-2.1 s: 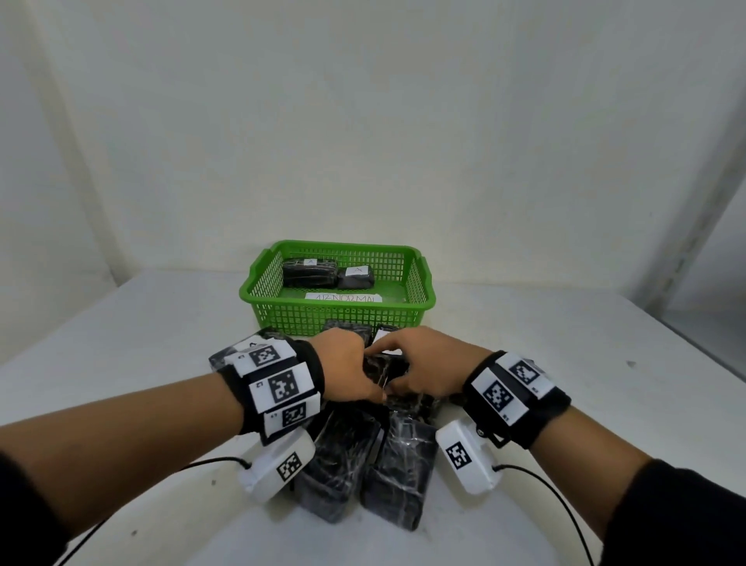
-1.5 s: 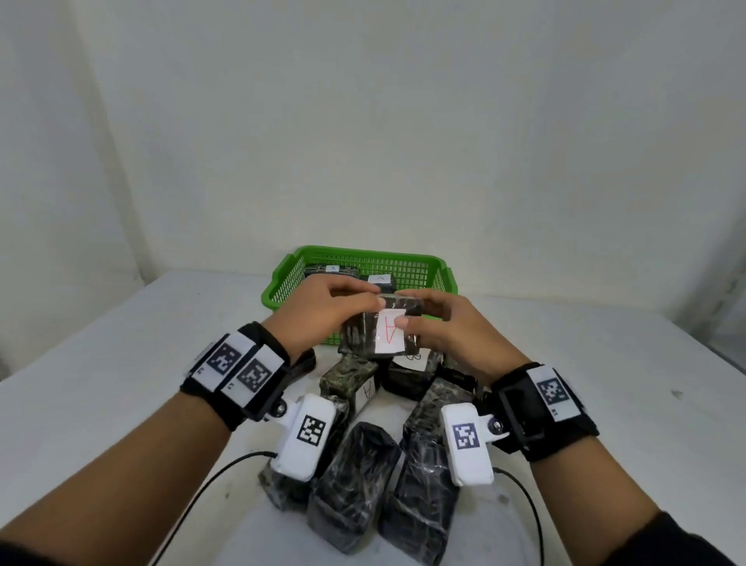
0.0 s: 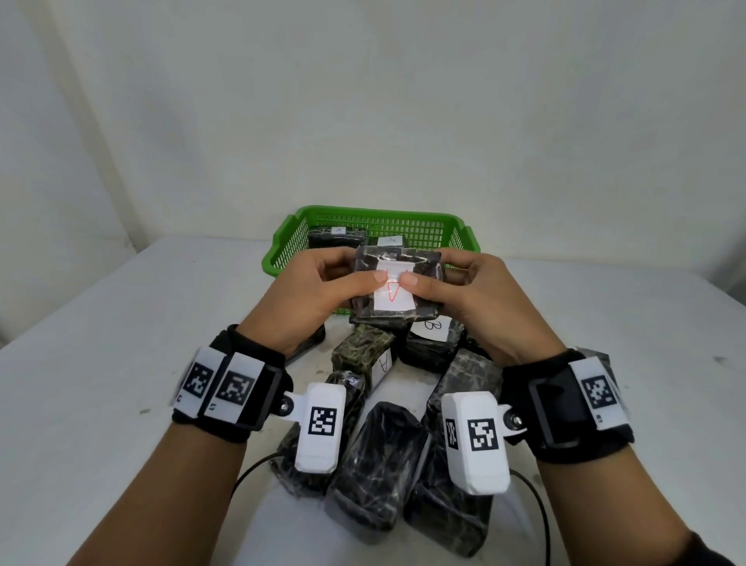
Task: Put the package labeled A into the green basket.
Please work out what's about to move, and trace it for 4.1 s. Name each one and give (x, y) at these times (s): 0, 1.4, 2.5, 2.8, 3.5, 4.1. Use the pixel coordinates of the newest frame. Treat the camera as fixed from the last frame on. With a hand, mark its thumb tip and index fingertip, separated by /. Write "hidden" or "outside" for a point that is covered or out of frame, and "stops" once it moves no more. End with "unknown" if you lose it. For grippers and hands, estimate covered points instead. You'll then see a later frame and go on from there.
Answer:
left hand: (385, 277)/(386, 261) (386, 301)/(389, 262) (383, 295)/(385, 256) (389, 308)/(391, 262) (405, 303)/(387, 242) (388, 292)/(382, 258)
right hand: (404, 281)/(407, 259) (419, 291)/(413, 270) (413, 301)/(412, 284) (414, 298)/(416, 271) (414, 288)/(410, 275) (415, 299)/(414, 269)

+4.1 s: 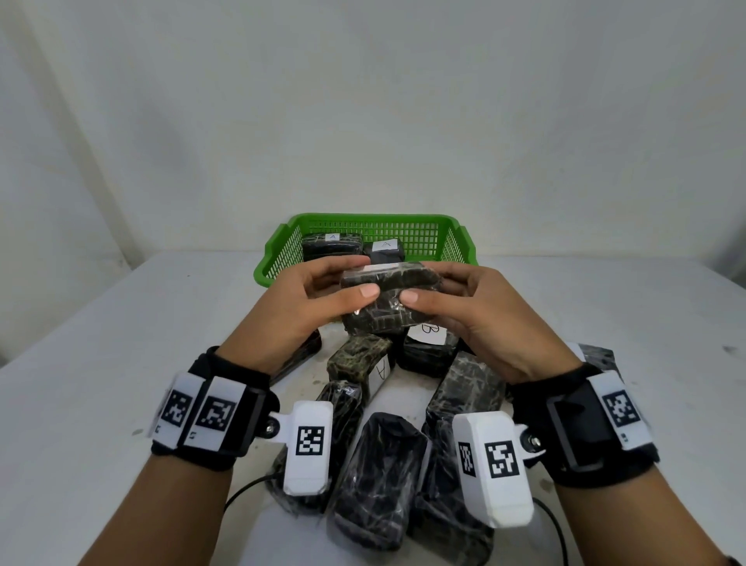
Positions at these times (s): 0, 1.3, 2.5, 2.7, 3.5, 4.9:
dark wrapped package with red A label: (389, 296) (393, 278) (387, 275) (402, 292) (396, 300) (372, 255)
left hand: (378, 297)/(373, 263) (376, 280)/(377, 247) (388, 314)/(372, 245) (398, 333)/(388, 245) (389, 307)/(380, 251) (336, 232)/(350, 227)
right hand: (407, 303)/(407, 272) (403, 273)/(401, 259) (402, 283)/(402, 270) (413, 283)/(405, 277) (407, 287)/(404, 256) (397, 233)/(382, 245)

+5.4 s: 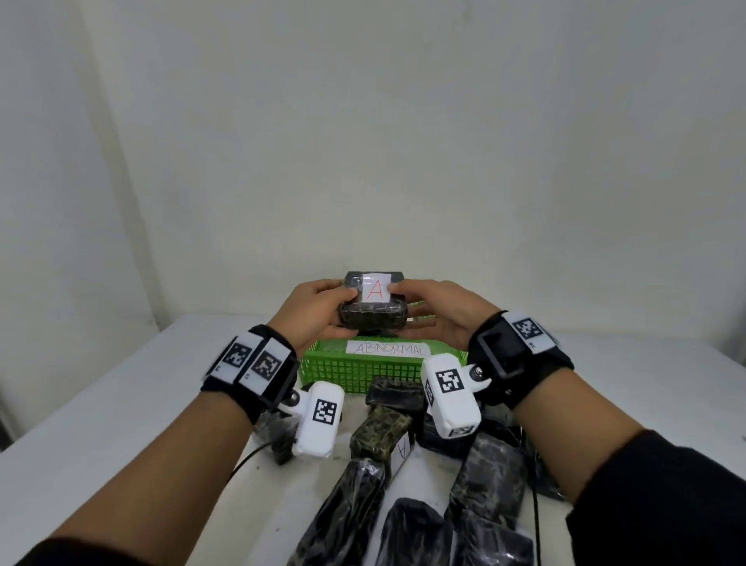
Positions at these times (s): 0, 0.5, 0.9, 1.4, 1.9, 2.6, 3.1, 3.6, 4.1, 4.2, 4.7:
dark wrapped package with red A label: (374, 300) (363, 316) (340, 325) stops
dark wrapped package with black A label: (495, 546) (495, 546) (495, 546) (495, 546) (495, 546) (495, 546) (495, 546) outside (506, 543) (499, 510) (445, 379)
left hand: (356, 293)/(359, 290) (322, 303)/(306, 307) (304, 301)/(304, 306) (304, 300)/(303, 300) (308, 299)/(300, 300) (357, 380)/(339, 343) (479, 532)/(443, 432) outside/(516, 551) outside outside/(512, 534) (454, 397)/(444, 366)
right hand: (389, 290)/(388, 298) (370, 309)/(375, 315) (350, 317)/(358, 321) (342, 321)/(351, 326) (341, 300)/(362, 300) (367, 364)/(376, 300) (455, 475)/(453, 365) (517, 539)/(494, 432) outside/(496, 526) outside/(506, 505) (470, 395)/(463, 362)

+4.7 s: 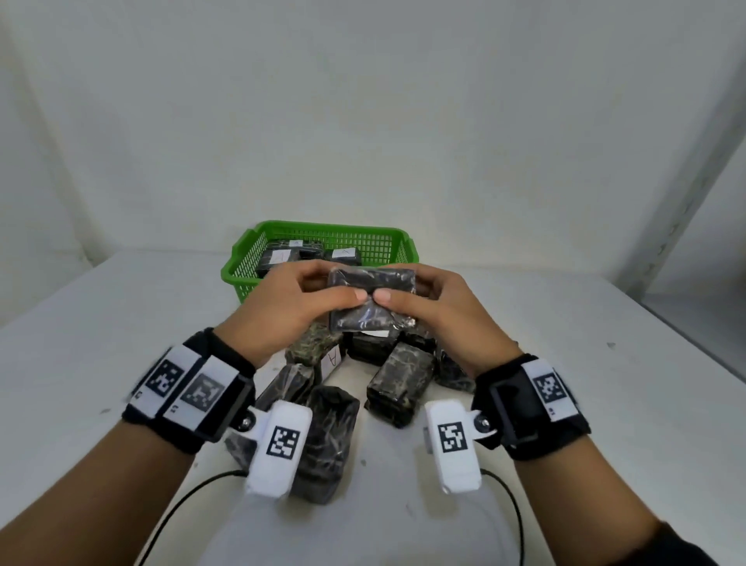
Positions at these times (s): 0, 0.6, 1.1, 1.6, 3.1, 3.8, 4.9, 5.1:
dark wrapped package with black A label: (372, 299) (354, 265) (349, 274) (350, 275) (352, 285) (348, 290) stops
left hand: (363, 299)/(360, 278) (342, 259)/(343, 255) (339, 268)/(336, 262) (336, 298)/(334, 250) (343, 297)/(336, 255) (338, 285)/(336, 265) (341, 289)/(334, 267) (333, 283)/(336, 268)
right hand: (379, 300)/(378, 276) (361, 260)/(357, 260) (357, 271)/(358, 266) (375, 268)/(361, 273) (369, 275)/(360, 284) (360, 290)/(364, 275) (355, 287)/(362, 274) (353, 282)/(359, 271)

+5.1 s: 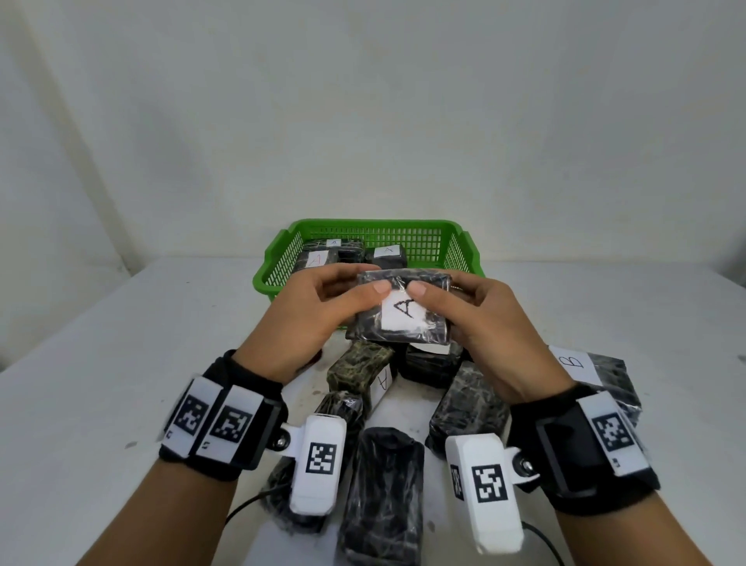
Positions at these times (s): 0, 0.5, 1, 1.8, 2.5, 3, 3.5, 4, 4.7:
dark wrapped package with black A label: (402, 306) (393, 296) (406, 282) (396, 296) (407, 303) (398, 295) (397, 306) (391, 323) (405, 302)
left hand: (386, 295)/(386, 273) (384, 294)/(380, 263) (389, 325)/(381, 256) (382, 294)/(386, 275) (398, 337)/(388, 263) (395, 335)/(383, 255) (389, 315)/(386, 264) (382, 330)/(390, 271) (375, 283)/(381, 262)
right hand: (411, 293)/(414, 275) (419, 299)/(423, 253) (426, 282)/(397, 284) (398, 317)/(425, 278) (415, 294)/(410, 289) (412, 281)/(395, 292) (410, 307)/(411, 269) (428, 279)/(400, 285) (435, 295)/(414, 285)

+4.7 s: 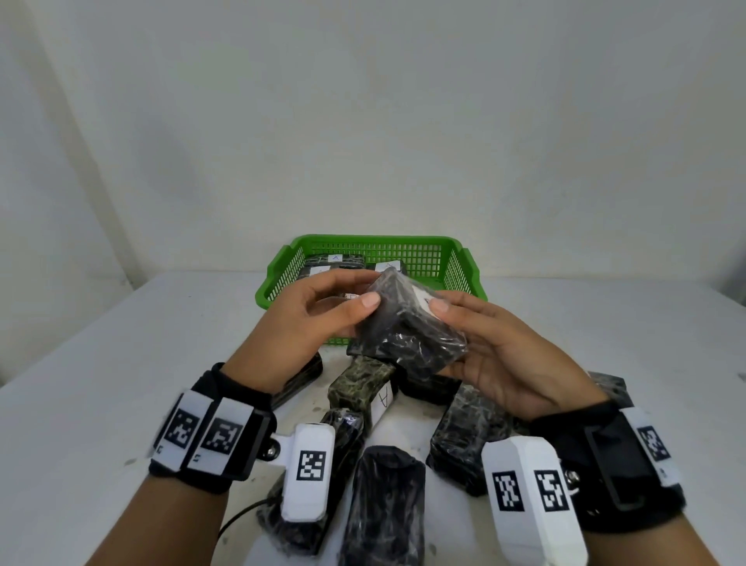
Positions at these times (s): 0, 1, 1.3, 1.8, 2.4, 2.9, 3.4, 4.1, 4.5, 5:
dark wrapped package with black A label: (406, 321) (334, 265) (326, 282) (303, 293) (299, 294) (299, 294) (299, 294) (299, 294) (299, 294) hidden
black plastic-wrapped package: (386, 509) (386, 509) (386, 509) (386, 509) (386, 509) (386, 509) (386, 509) (389, 538) (396, 485) (395, 328)
left hand: (376, 302)/(383, 280) (303, 255)/(275, 245) (288, 273)/(284, 282) (272, 275)/(278, 283) (288, 271)/(281, 278) (314, 281)/(298, 286) (361, 373)/(342, 336) (444, 560)/(399, 504) (423, 531)/(377, 493) (375, 313)/(375, 305)
right hand: (435, 313)/(415, 302) (334, 254)/(340, 262) (326, 280)/(337, 283) (300, 288)/(326, 292) (309, 284)/(326, 292) (327, 286)/(345, 250) (373, 365)/(378, 291) (406, 471)/(371, 398) (406, 515)/(374, 433) (408, 319)/(412, 303)

